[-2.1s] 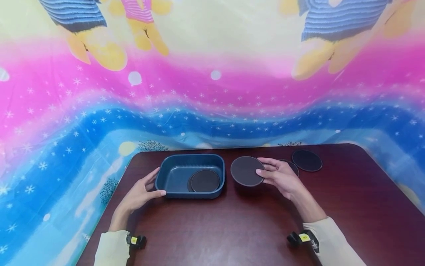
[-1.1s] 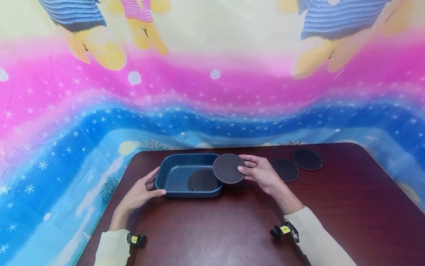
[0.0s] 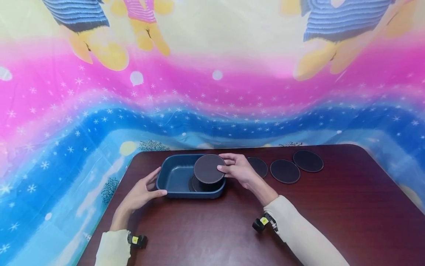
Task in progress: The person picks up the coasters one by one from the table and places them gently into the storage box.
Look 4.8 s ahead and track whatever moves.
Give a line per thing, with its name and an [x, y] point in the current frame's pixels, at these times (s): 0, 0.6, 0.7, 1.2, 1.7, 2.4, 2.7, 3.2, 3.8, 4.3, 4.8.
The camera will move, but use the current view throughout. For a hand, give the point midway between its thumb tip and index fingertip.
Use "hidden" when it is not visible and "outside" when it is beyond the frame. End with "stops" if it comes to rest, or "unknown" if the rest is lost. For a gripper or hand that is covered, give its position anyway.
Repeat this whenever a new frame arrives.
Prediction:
round dark brown coaster: [210, 169] [207, 170] [206, 171] [205, 174] [205, 176] [206, 180] stops
right hand: [219, 162] [215, 163] [214, 163] [213, 165] [210, 166] [219, 162] [225, 161] [241, 160] [256, 158] stops

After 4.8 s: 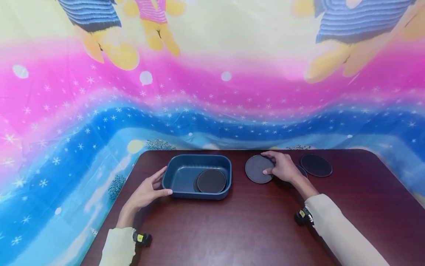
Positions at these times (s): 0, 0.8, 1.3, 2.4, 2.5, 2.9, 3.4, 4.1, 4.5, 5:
round dark brown coaster: [260, 169] [261, 174] [261, 172] [257, 172] [256, 171] [249, 170] [242, 170] [230, 172] [224, 174] [219, 175]
right hand: [265, 163] [271, 165] [271, 165] [268, 163] [266, 163] [260, 163] [254, 163] [241, 165] [235, 166] [229, 167]

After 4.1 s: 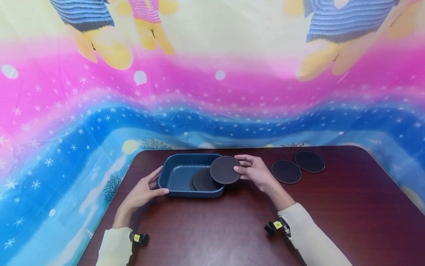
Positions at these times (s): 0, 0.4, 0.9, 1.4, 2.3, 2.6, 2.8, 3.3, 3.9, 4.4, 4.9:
round dark brown coaster: [226, 170] [220, 172] [215, 173] [211, 174] [209, 175] [210, 176] stops
right hand: [236, 163] [230, 164] [225, 165] [220, 164] [216, 165] [214, 166] [213, 165] [223, 161] [242, 163] [261, 163] [280, 159]

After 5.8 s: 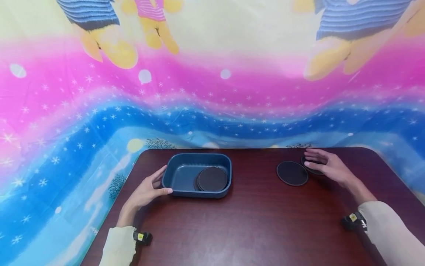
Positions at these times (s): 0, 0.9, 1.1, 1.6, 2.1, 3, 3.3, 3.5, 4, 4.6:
round dark brown coaster: [313, 164] [313, 164] [313, 164] [318, 163] [320, 162] [323, 166] [320, 166] [318, 165] [313, 167] [313, 166]
right hand: [309, 156] [323, 154] [322, 154] [319, 162] [325, 157] [331, 160] [329, 159] [328, 160] [323, 161] [323, 161]

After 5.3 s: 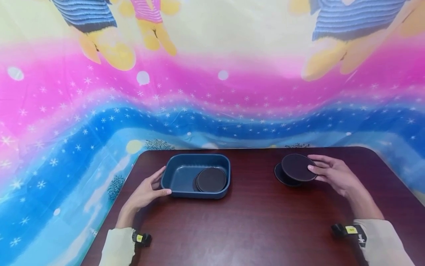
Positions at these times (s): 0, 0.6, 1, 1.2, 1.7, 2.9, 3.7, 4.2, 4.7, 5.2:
round dark brown coaster: [299, 168] [291, 168] [286, 168] [281, 168] [272, 168] [245, 171] [228, 170] [220, 171] [216, 172] [214, 173]
right hand: [312, 162] [302, 162] [297, 162] [292, 161] [282, 161] [255, 164] [238, 162] [230, 162] [225, 164] [222, 164]

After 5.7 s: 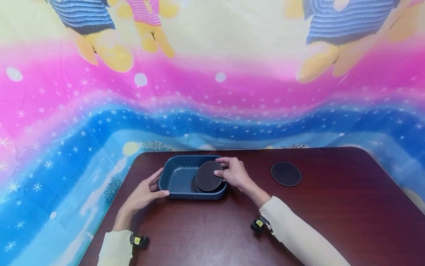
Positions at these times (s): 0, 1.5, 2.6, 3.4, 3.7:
right hand: [216, 167] [263, 162] [289, 168] [297, 168] [300, 170]

